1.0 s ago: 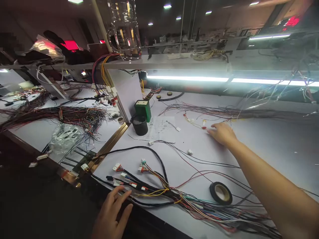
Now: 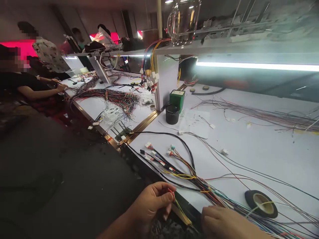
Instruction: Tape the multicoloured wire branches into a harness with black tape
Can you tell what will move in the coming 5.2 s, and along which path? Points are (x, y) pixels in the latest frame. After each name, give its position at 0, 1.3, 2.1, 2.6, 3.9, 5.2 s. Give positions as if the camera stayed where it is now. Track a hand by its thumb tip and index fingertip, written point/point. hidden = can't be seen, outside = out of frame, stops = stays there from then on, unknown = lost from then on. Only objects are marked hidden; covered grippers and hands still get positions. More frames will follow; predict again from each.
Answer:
yellow wires with red connectors: (181, 209) (169, 177) (174, 178) (174, 177) (176, 179) (173, 179)
left hand: (175, 196)/(175, 193) (166, 183)/(166, 182) (165, 178)/(165, 177) (167, 178)/(167, 175) (163, 171)/(163, 172) (159, 171)/(159, 171)
right hand: (208, 230)/(212, 238) (170, 179)/(171, 182) (176, 180)/(176, 184) (176, 180)/(175, 183) (195, 192)/(196, 194) (197, 201)/(186, 185)

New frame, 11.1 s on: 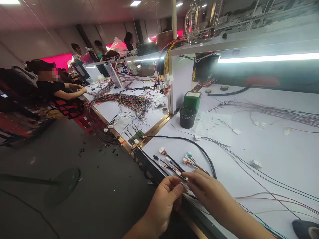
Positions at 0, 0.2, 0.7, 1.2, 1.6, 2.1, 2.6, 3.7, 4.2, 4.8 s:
yellow wires with red connectors: (187, 191) (190, 186) (193, 188) (193, 189) (193, 186) (190, 178) (188, 181) (190, 181) (195, 181) (196, 172)
multicoloured wire harness: (202, 171) (202, 171) (202, 171) (202, 171) (202, 171) (209, 171) (234, 197) (227, 183) (228, 181) (217, 176)
left hand: (182, 185)/(182, 183) (183, 178)/(185, 180) (186, 180)/(187, 181) (190, 185)/(189, 184) (190, 186)/(190, 185) (185, 179)/(188, 175) (184, 174)/(189, 182) (186, 172)/(190, 179) (188, 164)/(190, 172) (201, 175)/(202, 181)
right hand: (189, 183)/(182, 179) (195, 185)/(191, 186) (199, 188)/(199, 193) (199, 189)/(198, 195) (195, 188)/(193, 195) (193, 179)/(194, 184) (190, 185)/(194, 194) (195, 185)/(193, 188) (205, 185)/(201, 185) (203, 185)/(200, 177)

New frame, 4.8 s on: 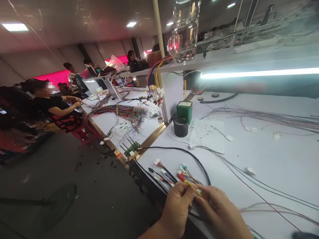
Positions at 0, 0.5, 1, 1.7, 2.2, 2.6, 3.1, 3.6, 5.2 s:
black tape roll: (307, 236) (307, 236) (307, 236) outside (260, 222) (236, 209) (213, 196) (211, 188) (206, 207)
yellow wires with red connectors: (190, 184) (192, 185) (192, 179) (196, 174) (193, 173) (194, 175) (197, 174) (193, 175) (189, 179)
multicoloured wire harness: (203, 190) (211, 203) (210, 195) (233, 219) (221, 212) (222, 215) (220, 215) (222, 215) (203, 202)
left hand: (193, 187)/(196, 193) (194, 187)/(196, 194) (200, 188)/(201, 188) (208, 186)/(206, 187) (203, 186)/(206, 190) (204, 186)/(207, 190) (209, 190)/(213, 184) (205, 191)/(209, 186) (197, 187)/(201, 191)
right hand: (198, 198)/(195, 189) (204, 200)/(201, 199) (202, 193)/(200, 198) outside unknown

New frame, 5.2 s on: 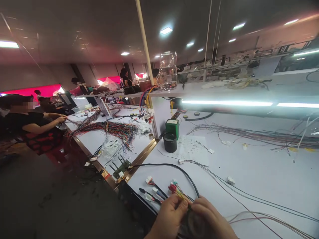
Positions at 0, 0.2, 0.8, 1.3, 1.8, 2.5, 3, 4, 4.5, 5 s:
black tape roll: (197, 222) (209, 210) (202, 223) (219, 221) (214, 228) (207, 237) (229, 235) hidden hidden outside
yellow wires with red connectors: (180, 194) (178, 198) (199, 195) (177, 202) outside (198, 210) (179, 219) outside (230, 231) (233, 226)
multicoloured wire harness: (194, 216) (206, 227) (210, 226) (206, 226) outside (213, 235) (212, 233) outside outside outside
left hand: (188, 200)/(192, 204) (186, 203)/(192, 207) (199, 197)/(202, 201) (192, 207)/(197, 211) outside (202, 208)/(204, 215) (199, 225)/(205, 228) (207, 234)/(211, 238) (215, 224)/(208, 223) (217, 226)/(213, 228)
right hand: (196, 219)/(191, 209) (205, 207)/(199, 202) (212, 230)/(202, 207) (220, 225)/(212, 216) (193, 212)/(194, 211) outside/(204, 220) outside/(220, 229) outside/(212, 237) outside outside/(203, 233)

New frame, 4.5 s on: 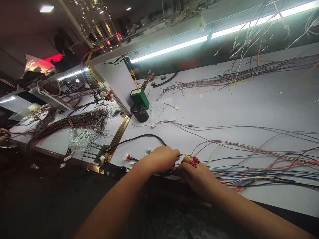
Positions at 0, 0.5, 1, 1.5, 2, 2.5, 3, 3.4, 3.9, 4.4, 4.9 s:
black tape roll: hidden (171, 170) (181, 162) (181, 162) (180, 162) (179, 159) (182, 153) (183, 148) (186, 141) (221, 120) (221, 120)
yellow wires with red connectors: (187, 158) (190, 154) (154, 172) (160, 147) (155, 173) (152, 170) (153, 172) (154, 171) (155, 170) (145, 181) hidden
multicoloured wire harness: (177, 169) (180, 171) (180, 173) (179, 173) (179, 173) (181, 171) (178, 169) (177, 169) (181, 170) (178, 169) (170, 168)
left hand: (178, 158)/(174, 160) (180, 159)/(178, 162) (168, 169)/(170, 166) (173, 158)/(169, 159) (171, 162)/(168, 174) (175, 166)/(174, 170) (174, 165)/(176, 167) (172, 163)/(175, 167) (175, 162)/(173, 168) (153, 171)/(160, 172) (138, 161)/(147, 162)
right hand: (183, 167)/(182, 171) (185, 176)/(171, 168) (188, 160)/(182, 155) (191, 166)/(183, 164) (190, 164)/(186, 164) (188, 165)/(181, 160) (181, 166)/(176, 166) (181, 164)/(180, 166) (191, 148)/(186, 149) (200, 129)/(196, 127) (156, 151)/(156, 154)

